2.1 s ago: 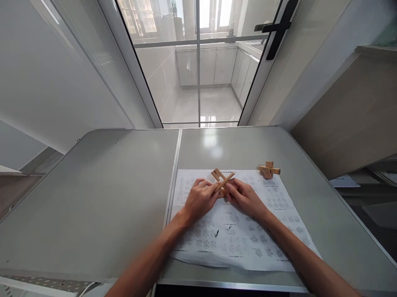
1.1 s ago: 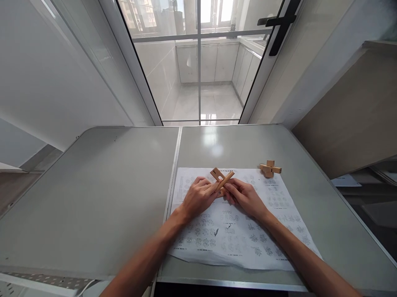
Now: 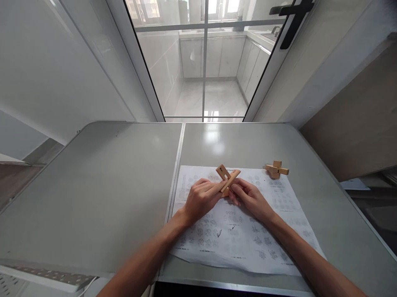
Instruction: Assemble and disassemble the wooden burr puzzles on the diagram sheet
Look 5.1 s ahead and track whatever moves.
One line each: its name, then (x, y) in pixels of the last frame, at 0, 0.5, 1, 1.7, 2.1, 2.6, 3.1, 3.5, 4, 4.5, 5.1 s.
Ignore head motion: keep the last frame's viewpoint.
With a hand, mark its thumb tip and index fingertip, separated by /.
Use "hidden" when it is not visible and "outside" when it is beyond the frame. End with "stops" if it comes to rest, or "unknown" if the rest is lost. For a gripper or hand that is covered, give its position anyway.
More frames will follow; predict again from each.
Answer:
flat-slat wooden cross puzzle: (228, 178) (228, 178) (228, 177) (239, 169) (240, 169) (238, 171) (237, 171) (233, 175) (230, 178) (228, 179) (228, 185)
notched flat wooden slat: (225, 193) (225, 193) (225, 192) (221, 194) (221, 188) (211, 176) (215, 180) (208, 183) (211, 183) (217, 189) (220, 195)
left hand: (221, 189)/(228, 182) (221, 189)/(230, 180) (221, 187)/(230, 178) (224, 199)/(215, 193) (224, 192)/(218, 187) (210, 173)/(206, 173) (211, 175)/(211, 175) (208, 172)/(210, 171) (211, 175)/(214, 181) (218, 180)/(221, 186) (224, 187)/(227, 189)
right hand: (232, 184)/(227, 189) (232, 184)/(228, 190) (233, 181)/(228, 188) (242, 175)/(235, 179) (244, 174)/(238, 179) (241, 176)/(238, 182) (241, 177)/(236, 183) (237, 179)/(233, 187) (234, 182)/(232, 191) (233, 183)/(231, 191) (231, 186)/(231, 197)

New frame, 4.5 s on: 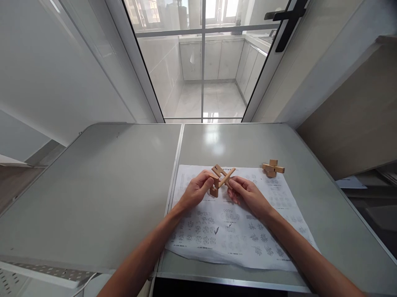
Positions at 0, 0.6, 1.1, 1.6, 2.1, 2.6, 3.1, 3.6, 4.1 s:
flat-slat wooden cross puzzle: (225, 177) (224, 182) (223, 194) (229, 194) (227, 190) (226, 192) (230, 194) (227, 198) (226, 204)
notched flat wooden slat: (214, 186) (217, 192) (218, 201) hidden hidden hidden hidden hidden hidden
left hand: (215, 178)/(218, 184) (221, 184)/(224, 187) (223, 188)/(226, 184) (228, 201)/(229, 181) (225, 191)/(230, 184) (226, 190)/(230, 184) (232, 224)/(233, 179) (232, 227)/(231, 184) (230, 232)/(232, 189)
right hand: (229, 181)/(227, 189) (227, 184)/(228, 195) (227, 193)/(233, 206) (231, 196)/(231, 205) (241, 181)/(232, 208) (233, 182)/(230, 210) (230, 185)/(239, 206) (232, 197)/(243, 207) (232, 203)/(241, 212)

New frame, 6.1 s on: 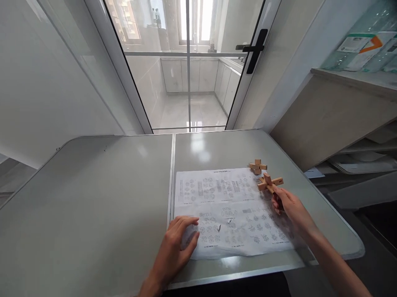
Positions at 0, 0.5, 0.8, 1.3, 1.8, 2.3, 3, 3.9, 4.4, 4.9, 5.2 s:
left hand: (195, 234)/(199, 223) (195, 233)/(199, 227) (196, 232)/(199, 226) (196, 228)/(197, 221) (193, 226)/(194, 220) stops

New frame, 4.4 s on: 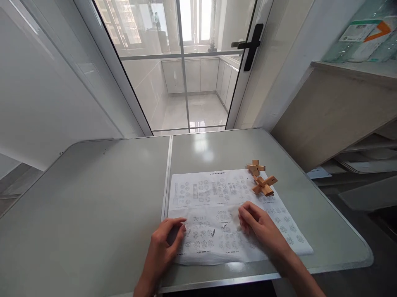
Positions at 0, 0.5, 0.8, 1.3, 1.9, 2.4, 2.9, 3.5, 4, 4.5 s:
square-bar wooden burr puzzle: (256, 168) (256, 168) (256, 168) (235, 168) (213, 191) (209, 189) (212, 195) (212, 193) stops
left hand: (184, 228)/(186, 223) (184, 229)/(187, 224) (184, 229)/(187, 224) (185, 226)/(187, 219) (219, 205)/(214, 178) (213, 202)/(214, 182) (218, 209)/(218, 187) (220, 208)/(214, 184) (219, 205)/(212, 182) (220, 204)/(212, 182)
right hand: (239, 207)/(243, 220) (246, 164)/(241, 168) (257, 158)/(248, 166) (231, 172)/(224, 176) (213, 198)/(218, 207) (215, 199)/(211, 207) (213, 203)/(217, 211) (212, 199)/(213, 198) (214, 196)/(212, 195) (216, 195)/(213, 194)

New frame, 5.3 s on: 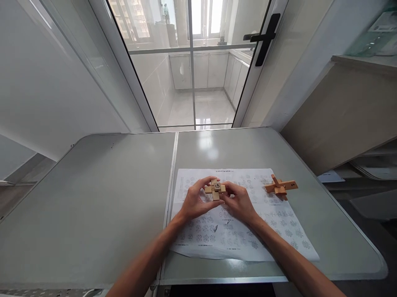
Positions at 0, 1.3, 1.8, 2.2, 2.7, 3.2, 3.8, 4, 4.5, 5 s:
square-bar wooden burr puzzle: (215, 190) (209, 182) (218, 185) (217, 192) (216, 192) (216, 193) (213, 187) stops
left hand: (223, 203)/(216, 179) (205, 179)/(213, 184) (209, 184)/(213, 179) (226, 207)/(216, 177) (225, 205)/(220, 183) (221, 203)/(218, 183) (222, 201)/(215, 179) (222, 202)/(217, 180) (222, 200)/(216, 178) (216, 194)/(211, 174)
right hand: (219, 193)/(217, 192) (215, 193)/(219, 184) (219, 191)/(216, 180) (222, 190)/(218, 194) (220, 191)/(213, 189) (219, 193)/(214, 187) (216, 194)/(213, 192) (216, 195)/(216, 195) stops

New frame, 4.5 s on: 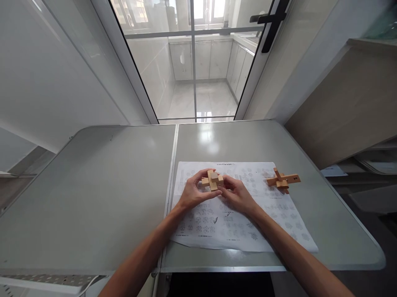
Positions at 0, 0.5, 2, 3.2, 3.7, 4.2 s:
square-bar wooden burr puzzle: (212, 180) (212, 179) (214, 176) (220, 181) (217, 180) (205, 174)
notched wooden bar: hidden (206, 175) (186, 172) stops
notched wooden bar: hidden hidden (206, 179) (213, 177) (175, 175) (180, 178)
left hand: (221, 193)/(215, 172) (215, 187)/(210, 167) (210, 180)/(206, 183) (212, 178)/(204, 194) (177, 179)/(170, 191) (187, 183)/(177, 191)
right hand: (216, 187)/(214, 186) (214, 188)/(215, 188) (215, 185)/(215, 185) (219, 182)/(217, 182) (219, 181)/(218, 181) (209, 178)/(210, 179)

